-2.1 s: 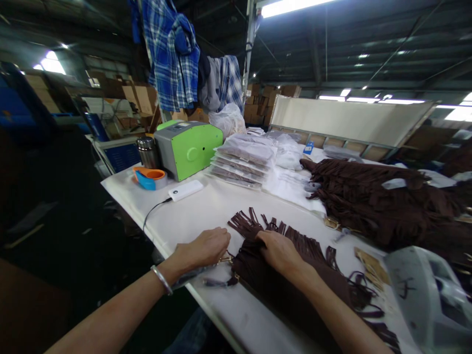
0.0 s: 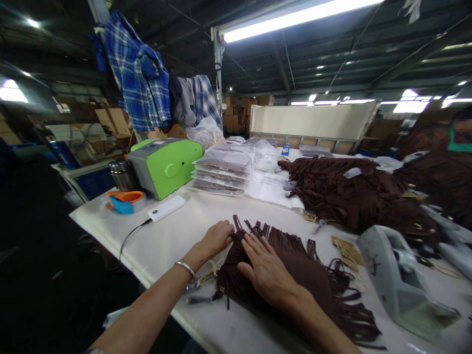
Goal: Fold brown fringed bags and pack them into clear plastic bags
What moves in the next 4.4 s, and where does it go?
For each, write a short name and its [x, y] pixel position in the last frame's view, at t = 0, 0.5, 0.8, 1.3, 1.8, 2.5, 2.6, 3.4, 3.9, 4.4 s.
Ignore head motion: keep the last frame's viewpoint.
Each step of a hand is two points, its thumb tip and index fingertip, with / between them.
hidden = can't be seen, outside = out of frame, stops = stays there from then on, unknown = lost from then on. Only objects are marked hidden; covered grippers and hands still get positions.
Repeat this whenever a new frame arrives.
brown fringed bag with strap and tag: [284, 285] [277, 280] [275, 281] [279, 285] [278, 284] [279, 285] [276, 285] stops
left hand: [227, 238]/[231, 237] [248, 233]/[253, 232] [237, 241]/[243, 239] [234, 263]/[241, 264] [233, 267]/[241, 274] [226, 281]/[232, 283] [231, 278]/[232, 283] [239, 282]/[240, 286] [249, 314]/[248, 256] [261, 271]/[255, 239]
right hand: [240, 266]/[240, 243] [256, 251]/[251, 243] [266, 251]/[260, 247] [263, 254]/[256, 253] [264, 254]/[257, 251] [252, 264]/[249, 257] [257, 266]/[253, 263] [254, 255]/[254, 258] [273, 245]/[270, 233] [290, 276]/[288, 257]

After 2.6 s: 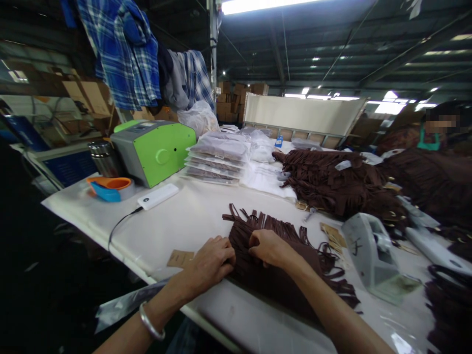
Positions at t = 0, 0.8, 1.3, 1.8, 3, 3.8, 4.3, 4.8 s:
brown fringed bag with strap and tag: [274, 267] [275, 266] [271, 266] [270, 266] [250, 246] [247, 247] [243, 249] [246, 251]
left hand: [230, 263]/[232, 267] [239, 266]/[240, 270] [249, 295]/[247, 242] [259, 256]/[252, 227] [341, 288]/[340, 286] [287, 237]/[293, 235] [290, 248]/[295, 238] [271, 211]/[277, 220]
right hand: [255, 251]/[252, 249] [253, 241]/[252, 244] [271, 232]/[268, 221] [285, 259]/[283, 242] [369, 314]/[345, 299] [326, 248]/[319, 251] [311, 247]/[308, 245] [248, 282]/[254, 243]

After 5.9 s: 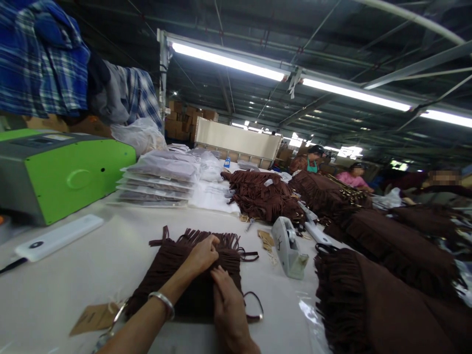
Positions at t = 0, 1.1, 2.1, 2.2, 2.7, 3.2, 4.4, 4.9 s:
brown fringed bag with strap and tag: [188, 278] [191, 278] [187, 266] [189, 271] [186, 277] [190, 277] [214, 257] [203, 266]
left hand: [211, 253]/[218, 244] [228, 253]/[230, 241] unknown
right hand: [216, 288]/[209, 271] [259, 291]/[253, 294] [210, 285]/[206, 275] [208, 290]/[203, 283] [261, 288]/[263, 295] [253, 265]/[250, 258] [225, 289]/[244, 266] unknown

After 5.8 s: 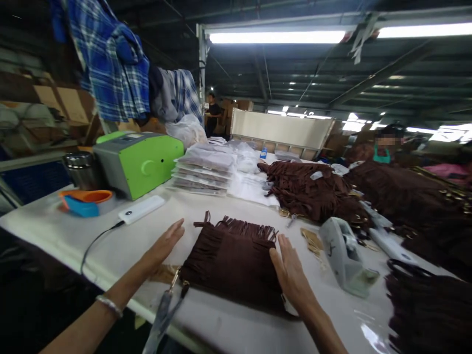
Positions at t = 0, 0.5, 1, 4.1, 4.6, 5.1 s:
brown fringed bag with strap and tag: [235, 264] [237, 263] [235, 262] [240, 265] [241, 263] [243, 237]
left hand: [184, 226]/[184, 218] [201, 245]/[200, 229] [204, 243]/[203, 227] [196, 224]/[194, 232] [216, 225]/[215, 224] [233, 222]/[229, 207]
right hand: [270, 252]/[277, 237] [279, 248]/[282, 234] [286, 270]/[280, 269] [289, 230]/[286, 231] [270, 227]/[277, 229] [253, 225]/[262, 219]

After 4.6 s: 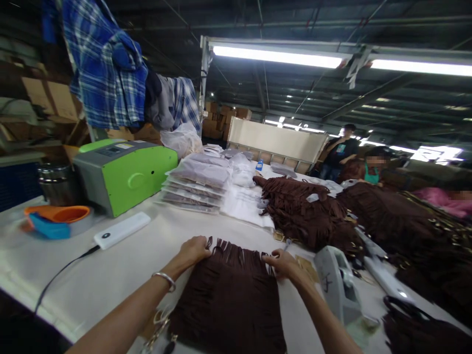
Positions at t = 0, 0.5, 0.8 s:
brown fringed bag with strap and tag: [230, 303] [234, 267] [233, 280]
left hand: [205, 254]/[203, 252] [224, 248]/[220, 229] [231, 250]/[230, 243]
right hand: [264, 257]/[270, 258] [246, 253]/[256, 245] [240, 250]/[250, 248]

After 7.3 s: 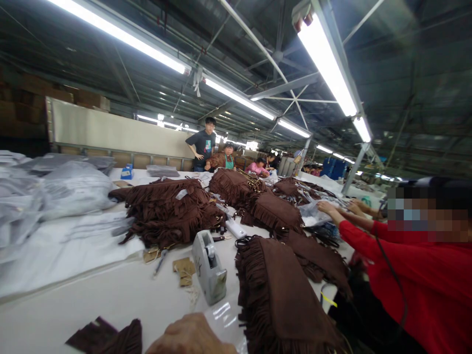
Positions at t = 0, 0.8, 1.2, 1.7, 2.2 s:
brown fringed bag with strap and tag: [111, 340] outside outside outside outside

